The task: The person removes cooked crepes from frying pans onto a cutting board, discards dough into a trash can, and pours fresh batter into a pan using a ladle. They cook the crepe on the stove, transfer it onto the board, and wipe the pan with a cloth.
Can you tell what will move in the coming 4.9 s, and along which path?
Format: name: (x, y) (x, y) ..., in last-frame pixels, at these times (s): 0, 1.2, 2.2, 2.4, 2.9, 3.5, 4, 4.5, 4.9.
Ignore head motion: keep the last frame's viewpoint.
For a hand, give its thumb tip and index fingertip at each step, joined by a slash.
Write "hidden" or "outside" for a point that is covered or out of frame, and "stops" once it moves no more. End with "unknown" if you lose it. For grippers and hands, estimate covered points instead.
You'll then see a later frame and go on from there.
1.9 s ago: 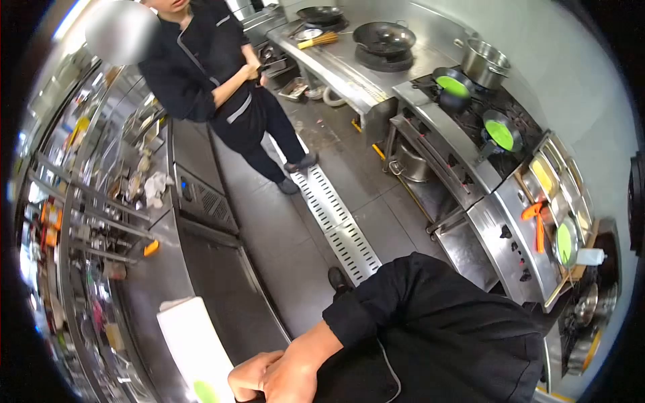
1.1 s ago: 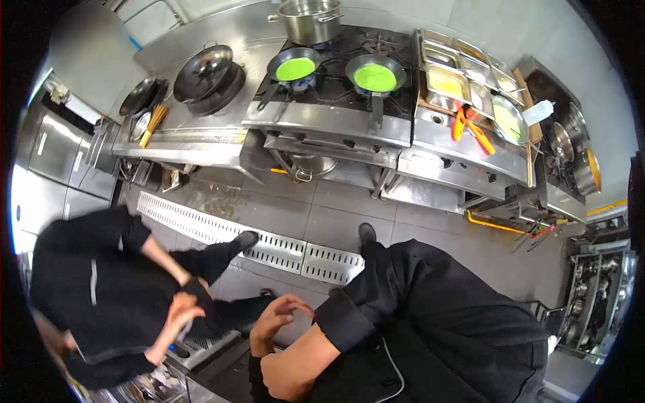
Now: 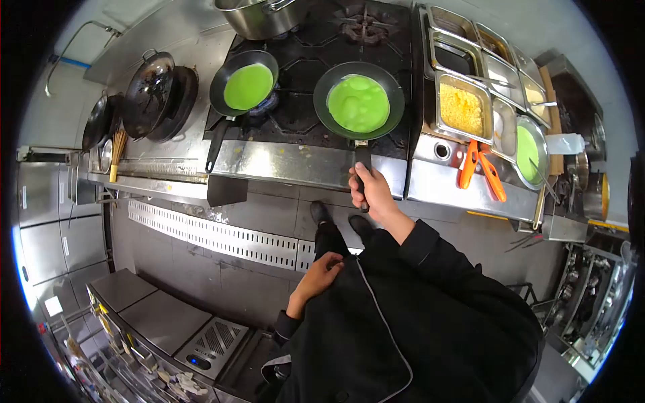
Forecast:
black frying pan: (359, 101) (349, 89) (338, 93) (339, 95) (349, 100) (235, 313) outside outside outside
green crepe: (359, 104) (348, 92) (337, 97) (338, 99) (348, 102) (234, 308) outside outside outside
left hand: (340, 265)/(339, 258) (301, 221)/(300, 214) (217, 155)/(224, 151) (222, 156)/(229, 152) (232, 206)/(229, 199) (331, 317)/(329, 313) (354, 384)/(354, 382) (371, 378)/(373, 375) (363, 384)/(365, 380)
right hand: (359, 165)/(353, 173) (366, 151)/(362, 159) (360, 156)/(360, 165) (359, 157)/(357, 165) (360, 158)/(355, 165) (322, 316)/(328, 312) outside outside outside

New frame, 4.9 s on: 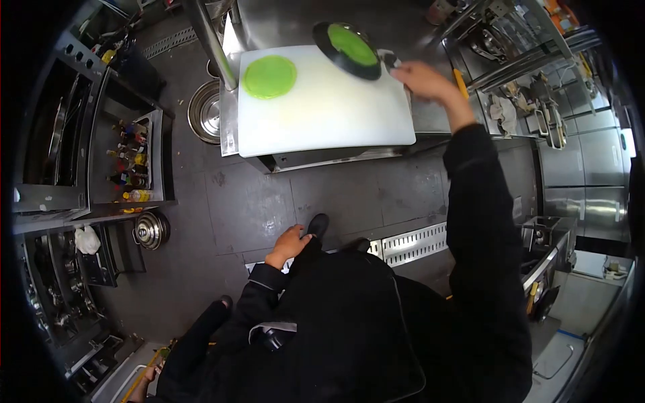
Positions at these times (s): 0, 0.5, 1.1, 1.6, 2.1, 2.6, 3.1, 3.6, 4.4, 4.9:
black frying pan: (348, 50) (382, 122) (431, 134) (440, 139) (438, 136) (432, 134) (431, 135) (429, 136) (428, 135) (431, 125)
green crepe: (352, 44) (382, 124) (442, 134) (454, 140) (453, 139) (445, 140) (455, 142) (442, 141) (444, 141) (447, 125)
left hand: (310, 237)/(302, 229) (354, 142)/(350, 140) (432, 108)/(432, 102) (460, 114)/(460, 111) (458, 116)/(459, 113) (460, 135)/(462, 131) (455, 136)/(457, 133) (449, 129)/(453, 125) (452, 131)/(455, 128) (446, 120)/(446, 118)
right hand: (392, 77)/(400, 83) (406, 185)/(400, 185) (430, 216)/(428, 205) (434, 221)/(433, 212) (432, 220)/(431, 210) (429, 222)/(428, 210) unknown

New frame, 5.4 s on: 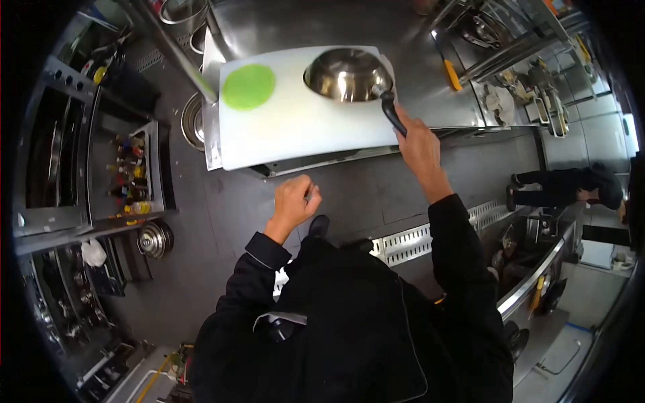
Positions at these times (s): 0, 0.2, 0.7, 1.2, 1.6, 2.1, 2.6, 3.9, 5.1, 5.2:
black frying pan: (349, 75) (341, 80) (380, 46) (389, 71) (383, 82) (380, 86) (376, 90) (373, 90) (364, 102) (366, 103)
green crepe: (413, 91) (406, 77) (387, 46) (400, 66) (398, 79) (399, 81) (390, 86) (382, 84) (365, 97) (365, 98)
left hand: (317, 184)/(308, 192) (306, 193)/(298, 201) (330, 189)/(318, 197) (381, 65)/(387, 57) (396, 54)/(406, 49) (380, 62)/(383, 61) (380, 63)/(388, 58) (376, 82)/(376, 79) (359, 109)/(359, 107) (347, 105)/(346, 102)
right hand: (397, 132)/(397, 105) (390, 129)/(391, 104) (402, 123)/(399, 113) (427, 171)/(425, 150) (428, 191)/(425, 167) unknown

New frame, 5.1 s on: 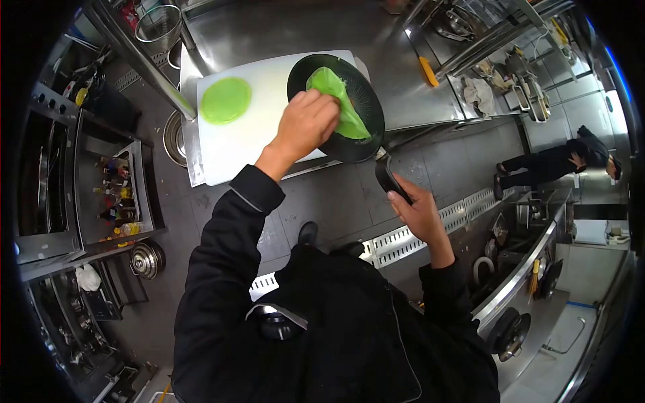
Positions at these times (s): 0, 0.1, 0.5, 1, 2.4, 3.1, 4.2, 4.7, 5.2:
black frying pan: (338, 108) (340, 108) (351, 112) (368, 122) (368, 174) (176, 273) (87, 142) (91, 92) (101, 22)
green crepe: (339, 103) (338, 104) (339, 116) (357, 122) (359, 163) (162, 270) (84, 140) (88, 90) (99, 20)
left hand: (333, 116)/(333, 113) (321, 113)/(319, 110) (308, 173)/(308, 168) (367, 204)/(370, 205) (385, 255)/(376, 258) (221, 328)/(226, 330) (90, 176)/(91, 179) (87, 116)/(88, 118) (99, 36)/(98, 38)
right hand: (391, 194)/(387, 173) (393, 195)/(389, 174) (378, 198)/(373, 186) (354, 211)/(373, 184) (368, 146)/(364, 140) (175, 253)/(173, 250) (145, 132)/(151, 128) (135, 102)/(140, 101) (135, 34)/(137, 37)

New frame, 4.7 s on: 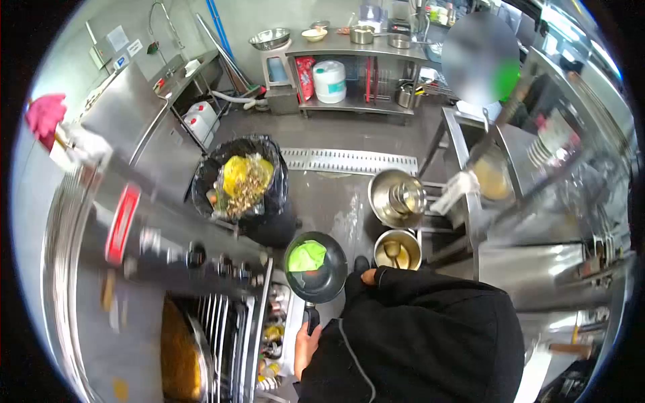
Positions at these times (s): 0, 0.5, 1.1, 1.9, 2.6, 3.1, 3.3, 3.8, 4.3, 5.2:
black frying pan: (315, 267) (328, 106) (349, 71) (444, 83) (482, 75) (498, 73) (509, 76) (540, 92) (571, 118) (602, 158)
green crepe: (306, 256) (322, 96) (346, 64) (446, 80) (483, 74) (496, 71) (508, 75) (540, 91) (570, 117) (602, 158)
left hand: (319, 324)/(318, 324) (340, 152)/(337, 156) (338, 92)/(335, 97) (418, 75)/(413, 76) (459, 64)/(457, 66) (481, 64)/(479, 64) (495, 69)/(492, 69) (530, 84)/(528, 83) (564, 107)/(562, 107) (598, 145)/(597, 144)
right hand: (356, 283)/(360, 282) (385, 182)/(386, 189) (358, 58)/(360, 56) (459, 89)/(462, 93) (486, 58)/(490, 58) (501, 61)/(502, 61) (519, 66)/(519, 67) (558, 84)/(558, 84) (577, 136)/(577, 139) (609, 202)/(608, 207)

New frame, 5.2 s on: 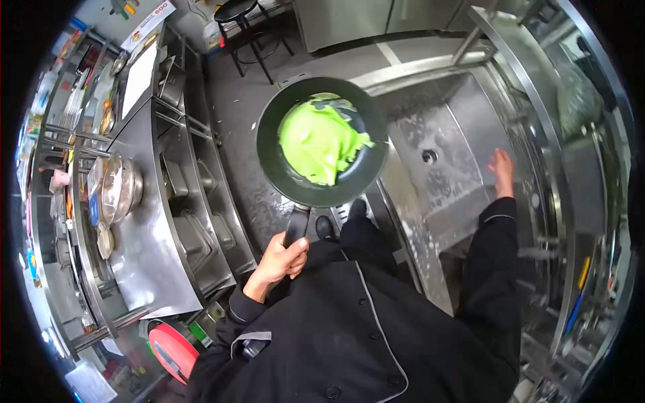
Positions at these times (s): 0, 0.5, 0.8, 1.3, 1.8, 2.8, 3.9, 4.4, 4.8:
black frying pan: (322, 142) (368, 103) (376, 107) (353, 104) (373, 94) (198, 155) (140, 259) stops
green crepe: (319, 141) (366, 101) (374, 104) (352, 102) (368, 93) (202, 153) (144, 259) stops
left hand: (302, 232)/(301, 244) (354, 146)/(344, 170) (363, 149)/(352, 171) (367, 136)/(358, 156) (372, 138)/(367, 150) (243, 174)/(259, 183) (139, 268)/(145, 278) (75, 193)/(76, 196) (49, 188)/(58, 174)
right hand: (496, 149)/(497, 147) (508, 113)/(510, 113) (506, 117)/(507, 118) (489, 110)/(486, 113) (494, 114)/(490, 111) (519, 132)/(521, 127) (140, 154)/(144, 156) unknown

